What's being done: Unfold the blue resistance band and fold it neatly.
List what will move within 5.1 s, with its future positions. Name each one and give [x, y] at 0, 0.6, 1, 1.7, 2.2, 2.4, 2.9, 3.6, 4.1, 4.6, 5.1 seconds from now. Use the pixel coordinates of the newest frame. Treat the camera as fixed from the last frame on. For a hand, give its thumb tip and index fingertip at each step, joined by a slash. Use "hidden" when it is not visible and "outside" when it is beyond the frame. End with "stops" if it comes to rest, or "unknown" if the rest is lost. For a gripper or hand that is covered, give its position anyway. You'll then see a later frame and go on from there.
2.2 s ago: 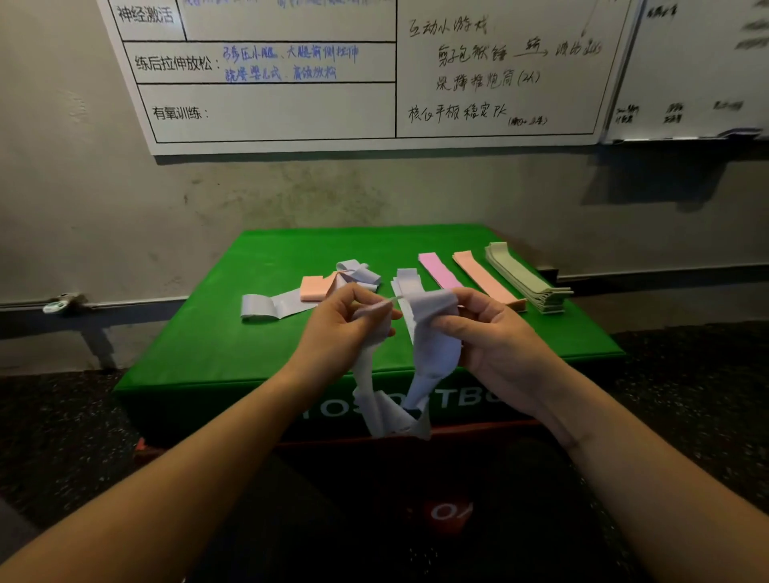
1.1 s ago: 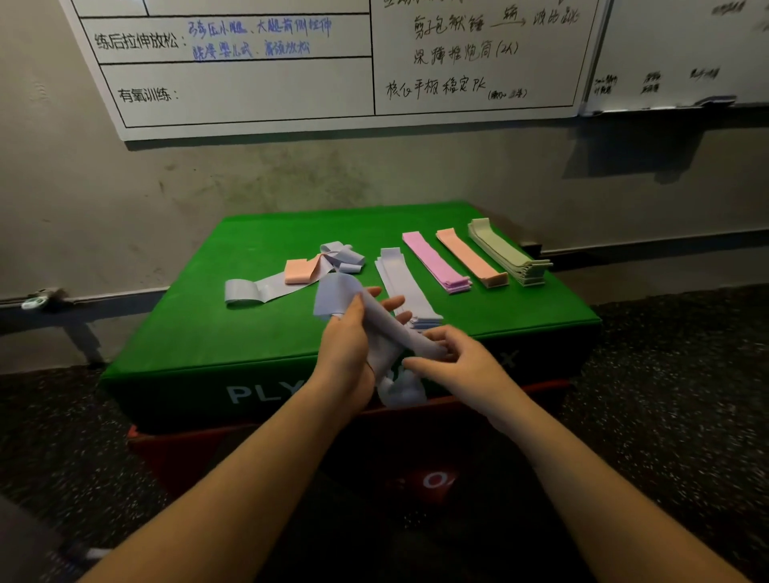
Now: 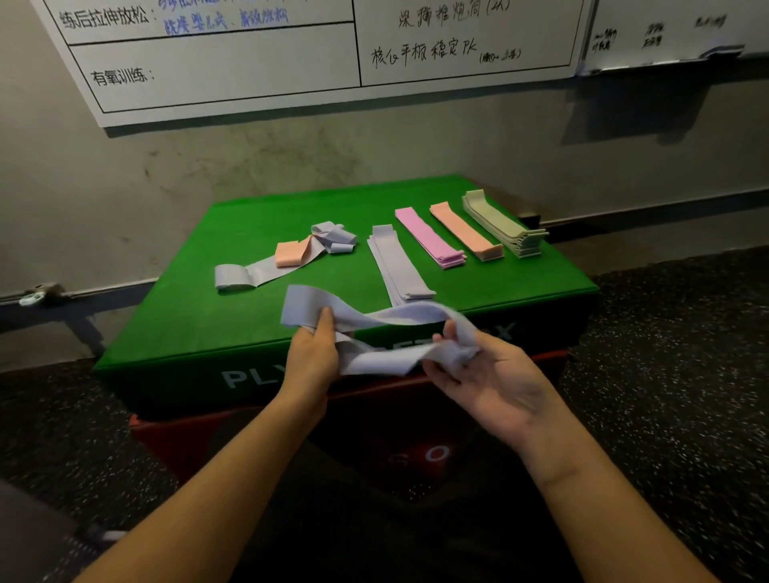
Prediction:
light blue resistance band: [382, 331] [366, 343] [367, 313] [362, 308] [351, 303] [350, 292] [362, 276] [392, 237] [402, 250] [401, 263] [395, 266]
left hand: [329, 305]/[346, 319] [315, 301]/[335, 307] [310, 294]/[321, 305] [310, 278]/[321, 276] [301, 291]/[303, 285] [303, 282]/[306, 273] [310, 255]/[315, 253] [356, 226]/[349, 227] [386, 232]/[380, 225] [377, 240]/[369, 229] [377, 244]/[374, 235]
right hand: [456, 326]/[437, 315] [429, 368]/[433, 360] [459, 337]/[441, 323] [455, 326]/[459, 328] [445, 327]/[428, 312] [453, 315]/[441, 300] [442, 298]/[426, 305] [439, 272]/[435, 268] [421, 289]/[416, 286] [413, 244]/[413, 243] [401, 246]/[405, 237]

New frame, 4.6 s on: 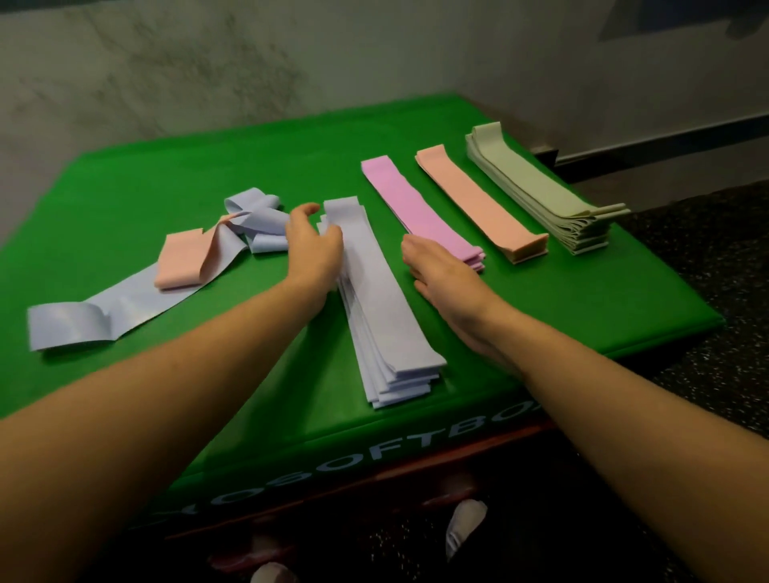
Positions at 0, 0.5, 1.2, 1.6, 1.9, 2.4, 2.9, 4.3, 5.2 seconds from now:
light blue resistance band: [376, 288] [365, 302] [364, 306] [364, 306] [364, 306] [364, 306] [364, 306] [364, 306] hidden
light blue resistance band: [257, 218] [257, 218] [257, 218] [252, 217] [243, 218] [238, 236] [231, 277] outside [201, 246]
left hand: [332, 229]/[318, 207] [333, 241]/[326, 221] [308, 222]/[314, 212] [236, 265]/[237, 235] [233, 264]/[215, 214] [249, 268]/[233, 229] [195, 255]/[212, 254] [24, 234]/[1, 85] [173, 97]/[189, 77]
right hand: [396, 250]/[394, 238] [374, 251]/[381, 226] [351, 204]/[335, 177] [258, 237]/[249, 202] [253, 231]/[261, 222] [242, 190]/[195, 170] [224, 220]/[181, 177] [76, 260]/[86, 250] [356, 337]/[356, 278]

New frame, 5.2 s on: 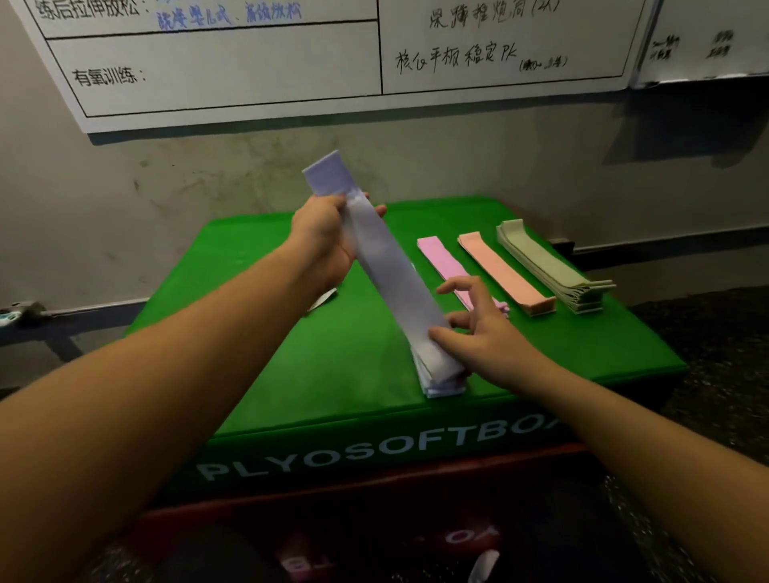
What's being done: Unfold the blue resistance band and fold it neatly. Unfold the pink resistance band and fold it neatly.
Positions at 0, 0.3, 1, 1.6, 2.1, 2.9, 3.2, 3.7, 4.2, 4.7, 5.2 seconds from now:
light blue resistance band: [387, 267] [418, 272] [425, 317] [431, 336] stops
peach-pink resistance band: [290, 292] [290, 292] [290, 292] [290, 292] [303, 290] [298, 290] [304, 311] [349, 311] [407, 260] [482, 250] [499, 256]
left hand: [349, 203]/[356, 193] [381, 222]/[383, 202] [407, 276]/[404, 268] [350, 289]/[348, 276] [297, 310]/[298, 299] [263, 284]/[268, 282] [277, 296]/[300, 306] [339, 250]/[354, 246] [379, 180]/[387, 165] [448, 200]/[453, 179] [476, 221]/[471, 210]
right hand: [430, 332]/[434, 299] [476, 343]/[437, 324] [441, 367]/[436, 363] [403, 313]/[400, 322] [323, 307]/[322, 313] [340, 273]/[339, 265] [338, 247]/[338, 241] [324, 226]/[319, 219] [422, 304]/[413, 303] [532, 299]/[526, 290] [542, 274]/[527, 273]

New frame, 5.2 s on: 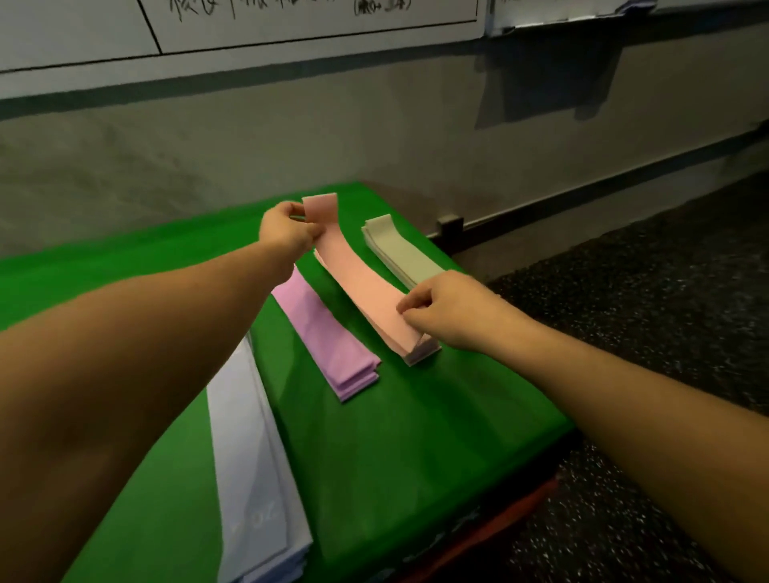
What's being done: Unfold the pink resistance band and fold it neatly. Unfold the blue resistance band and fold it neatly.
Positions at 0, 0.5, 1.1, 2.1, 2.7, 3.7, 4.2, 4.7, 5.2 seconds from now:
peach-pink resistance band: [358, 279] [367, 299] [370, 291] stops
left hand: [321, 232]/[313, 216] [338, 255]/[316, 231] [190, 322]/[181, 301] outside outside unknown
right hand: [408, 310]/[391, 309] [403, 325]/[395, 312] [248, 373]/[242, 342] outside outside unknown

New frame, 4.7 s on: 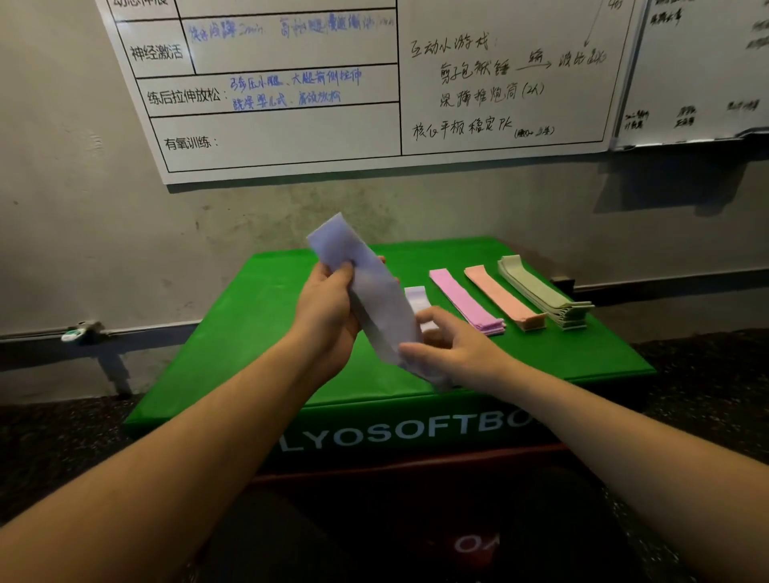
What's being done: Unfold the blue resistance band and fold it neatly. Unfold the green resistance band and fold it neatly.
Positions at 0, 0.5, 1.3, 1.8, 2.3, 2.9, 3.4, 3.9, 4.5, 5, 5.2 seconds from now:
light blue resistance band: [379, 301] [360, 334] [391, 318] [443, 297] [451, 294] [439, 307] stops
left hand: [351, 264]/[360, 252] [309, 306]/[316, 292] [341, 296]/[344, 282] [387, 283]/[395, 275] [419, 292]/[417, 285] [409, 293]/[397, 281] [308, 319]/[305, 304] outside outside outside outside
right hand: [399, 348]/[403, 329] [424, 395]/[427, 381] [446, 358]/[438, 346] [487, 350]/[474, 332] [460, 343]/[452, 335] [449, 334]/[442, 338] [359, 311]/[354, 312] [49, 423]/[37, 424] outside outside outside

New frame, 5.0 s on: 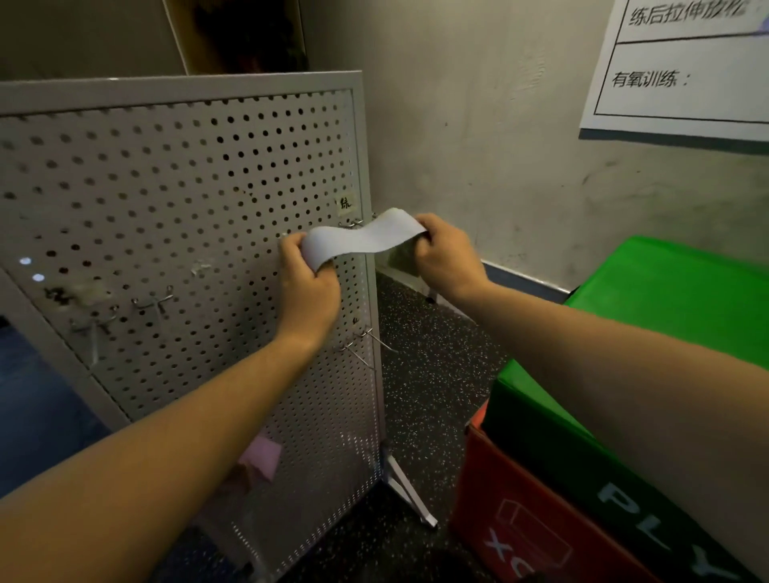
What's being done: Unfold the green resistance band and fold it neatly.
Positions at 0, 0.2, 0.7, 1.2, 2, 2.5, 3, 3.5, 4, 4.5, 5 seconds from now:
light blue resistance band: [363, 238] [407, 255] [716, 393] [758, 454] outside outside outside outside outside stops
pale green resistance band: [402, 249] [453, 262] hidden hidden outside outside outside outside outside [755, 465] outside
left hand: [322, 255]/[313, 239] [362, 264]/[348, 223] [676, 416]/[639, 367] [718, 457]/[688, 424] outside outside outside outside outside outside outside
right hand: [418, 234]/[407, 221] [479, 229]/[459, 204] outside outside outside outside outside outside outside outside outside

